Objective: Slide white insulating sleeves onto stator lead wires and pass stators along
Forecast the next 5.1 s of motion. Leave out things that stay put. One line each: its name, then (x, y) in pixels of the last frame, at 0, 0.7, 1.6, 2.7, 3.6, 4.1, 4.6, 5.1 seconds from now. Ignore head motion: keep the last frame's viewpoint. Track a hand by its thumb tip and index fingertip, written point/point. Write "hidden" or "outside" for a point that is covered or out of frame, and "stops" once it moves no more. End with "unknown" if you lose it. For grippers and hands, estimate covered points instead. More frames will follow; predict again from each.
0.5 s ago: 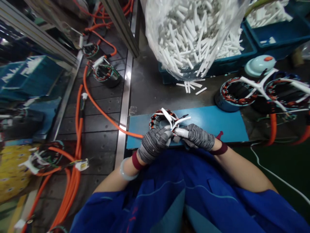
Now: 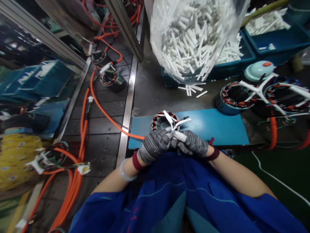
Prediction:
copper-wound stator with orange cable: (165, 125) (145, 133) (63, 159) (63, 159) (62, 167) (61, 171) stops
copper-wound stator with orange cable: (111, 78) (111, 78) hidden (151, 124) (163, 122) (164, 121) (176, 129) (176, 129)
white insulating sleeve: (176, 134) (161, 147) hidden (48, 166) stops
left hand: (170, 138)/(173, 136) (169, 143)/(168, 131) unknown

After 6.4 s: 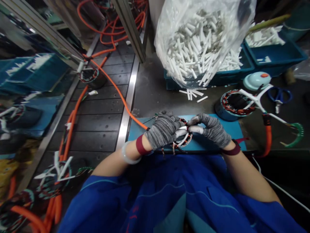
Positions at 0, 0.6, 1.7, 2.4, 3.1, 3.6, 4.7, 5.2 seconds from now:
copper-wound stator with orange cable: (178, 132) (172, 130) (174, 131) (175, 130) (173, 126) (170, 120) stops
white insulating sleeve: hidden (198, 94) (192, 142) (193, 144) (190, 132) (189, 118) stops
white insulating sleeve: hidden hidden hidden hidden hidden (195, 95) (200, 130) (186, 133)
left hand: (185, 131)/(181, 125) (162, 135)/(166, 128) (166, 145)/(174, 139) (167, 144)/(179, 139) (168, 136)/(181, 128) (173, 130)/(181, 125) (173, 132)/(179, 126) (177, 132)/(180, 126)
right hand: (190, 129)/(189, 125) (197, 101)/(194, 99) (193, 144)/(191, 139) (191, 145)/(189, 143) (192, 132)/(188, 129) (196, 96)/(195, 92) (204, 130)/(200, 126) (189, 136)/(186, 131)

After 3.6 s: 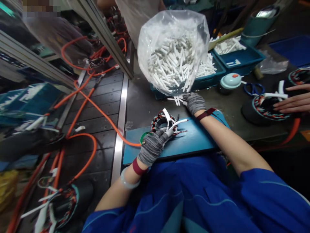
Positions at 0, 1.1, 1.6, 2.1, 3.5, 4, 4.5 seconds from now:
copper-wound stator with orange cable: (164, 126) (165, 124) (164, 124) (164, 125) hidden (63, 158) (63, 158)
white insulating sleeve: (180, 122) (181, 122) (181, 122) (180, 123) hidden (78, 138) (78, 138)
white insulating sleeve: (183, 100) (191, 131) (179, 136) (176, 137) hidden (85, 171) (85, 171)
right hand: (184, 101)/(183, 97) (194, 131)/(191, 128) (181, 138)/(179, 135) (176, 132)/(173, 142) (194, 134)/(191, 129) (195, 130)/(191, 127) (169, 72)/(169, 58)

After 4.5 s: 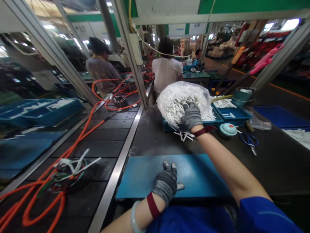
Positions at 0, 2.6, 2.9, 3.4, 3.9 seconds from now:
handful of white sleeves: (188, 106) (186, 142) stops
left hand: (181, 186)/(172, 163) (143, 204)/(138, 189) (145, 204)/(139, 190) (146, 202)/(140, 189) unknown
right hand: (180, 114)/(182, 105) (183, 176)/(179, 162) (183, 176)/(180, 162) (184, 176)/(181, 162) (185, 174)/(182, 160)

